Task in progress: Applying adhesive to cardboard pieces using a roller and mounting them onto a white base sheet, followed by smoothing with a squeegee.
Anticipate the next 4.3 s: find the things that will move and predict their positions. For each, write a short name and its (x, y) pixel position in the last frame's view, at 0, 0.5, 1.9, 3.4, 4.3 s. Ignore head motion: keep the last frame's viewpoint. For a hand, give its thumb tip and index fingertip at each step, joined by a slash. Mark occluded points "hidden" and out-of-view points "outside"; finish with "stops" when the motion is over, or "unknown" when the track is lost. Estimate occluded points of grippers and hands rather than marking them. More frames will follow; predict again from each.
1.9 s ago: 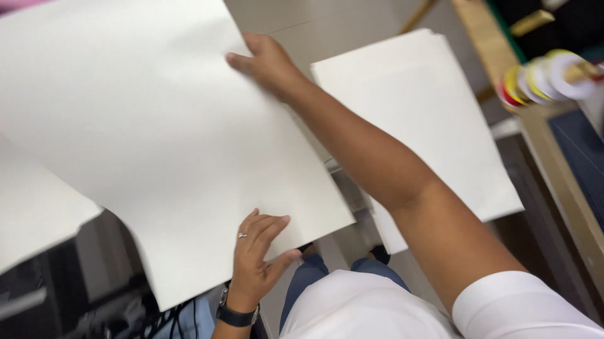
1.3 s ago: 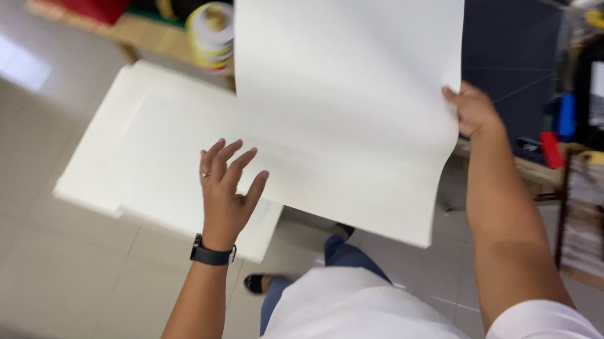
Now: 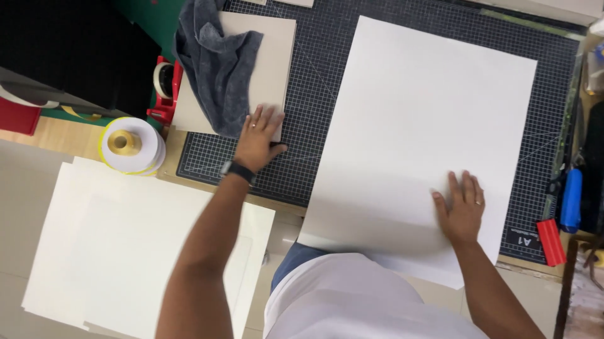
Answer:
grey-brown cardboard piece: (247, 77) (247, 77) (371, 94) (418, 132) (418, 132)
dark grey-blue cloth: (215, 64) (210, 66) (209, 43) (218, 67) (218, 67)
left hand: (289, 147)/(285, 114) (239, 112)/(212, 83) (257, 76)/(254, 54) (399, 193)/(393, 148) (400, 192)/(401, 149)
right hand: (435, 194)/(450, 174) (298, 151)/(297, 139) (422, 167)/(424, 157) outside outside

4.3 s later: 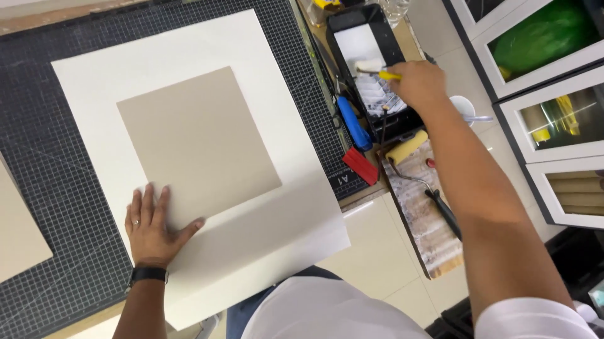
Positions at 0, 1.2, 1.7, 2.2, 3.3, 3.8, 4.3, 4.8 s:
small white roller with yellow handle: (379, 73) (396, 89) (363, 72) (195, 134) (188, 114) (154, 127) (127, 142) (104, 148)
left hand: (200, 225)/(164, 189) (199, 225)/(163, 189) (198, 227)/(160, 193) (193, 226)/(157, 192) (185, 225)/(154, 191) (185, 225)/(155, 192) (183, 226)/(146, 190) (180, 227)/(128, 193)
right hand: (389, 84)/(389, 74) (404, 83)/(409, 79) (378, 79)/(376, 66) (232, 146)/(233, 134) (230, 120)/(235, 113) (200, 134)/(205, 122) (177, 146)/(183, 133) (160, 150)/(165, 139)

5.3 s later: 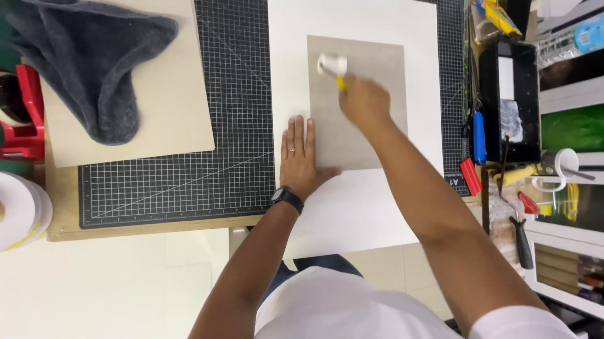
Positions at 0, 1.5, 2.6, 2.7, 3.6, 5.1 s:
small white roller with yellow handle: (338, 77) (327, 71) (361, 66) (350, 49) (335, 37) (436, 50)
right hand: (343, 96)/(347, 88) (337, 87)/(336, 85) (383, 78)/(374, 70) (374, 54)/(362, 45) (361, 36)/(346, 29) (460, 52)/(445, 45)

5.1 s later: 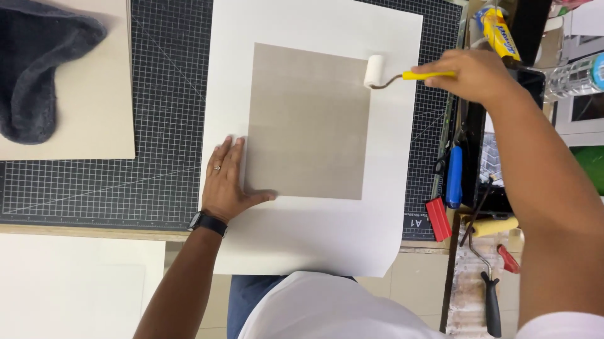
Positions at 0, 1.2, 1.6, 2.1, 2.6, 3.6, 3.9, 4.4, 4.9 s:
small white roller with yellow handle: (401, 75) (314, 115) (357, 144) (382, 159) (307, 175) (286, 191) (282, 193) (345, 200) (369, 203)
left hand: (275, 197)/(240, 139) (271, 199)/(239, 139) (271, 199)/(237, 141) (270, 200)/(236, 140) (230, 166)/(217, 137) (222, 159)/(222, 145) stops
right hand: (427, 81)/(413, 70) (340, 124)/(329, 111) (382, 151)/(368, 140) (408, 172)/(394, 159) (336, 186)/(320, 174) (309, 199)/(296, 190) (304, 201)/(293, 191) (370, 208)/(354, 195) (393, 213)/(377, 202)

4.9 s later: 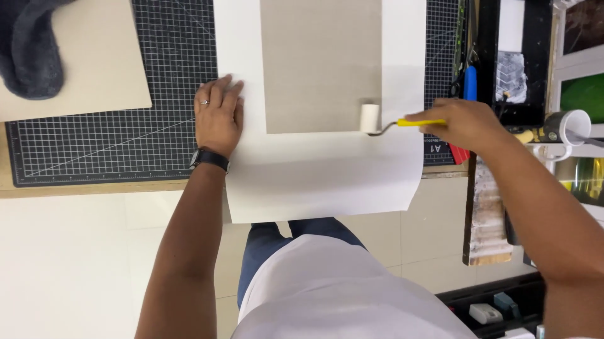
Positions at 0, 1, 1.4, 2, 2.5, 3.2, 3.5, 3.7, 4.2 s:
small white roller with yellow handle: (394, 122) (408, 124) (389, 135) (379, 138) (381, 106) (355, 88) (342, 137) (334, 81) (312, 95)
left hand: (240, 99)/(240, 84) (240, 99)/(241, 83) (240, 100)/(240, 84) (241, 101)/(242, 84) (241, 101)/(242, 85) (244, 103)/(250, 88) stops
right hand: (421, 127)/(403, 119) (436, 131)/(422, 121) (400, 155)/(400, 137) (385, 159)/(388, 145) (387, 125)/(389, 113) (359, 111)/(363, 98) (347, 156)/(349, 142) (337, 110)/(342, 96) (316, 119)/(323, 105)

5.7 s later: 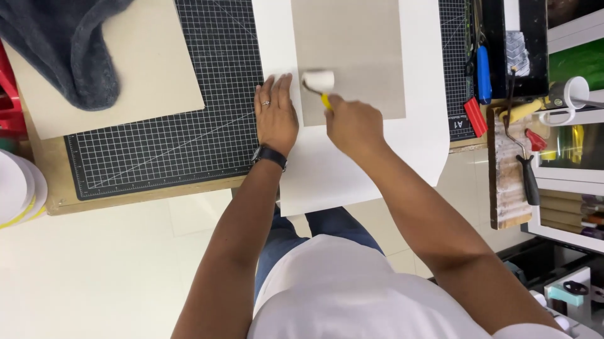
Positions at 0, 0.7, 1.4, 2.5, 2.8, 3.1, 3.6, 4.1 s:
small white roller with yellow handle: (323, 94) (321, 113) (365, 113) (481, 85) (457, 77) (423, 68) (407, 80) (401, 86)
right hand: (329, 121)/(333, 110) (331, 136)/(331, 128) (391, 117)/(379, 112) (506, 98)/(495, 83) (474, 84)/(468, 72) (430, 92)/(425, 76) (414, 99)/(412, 86) (408, 99)/(406, 89)

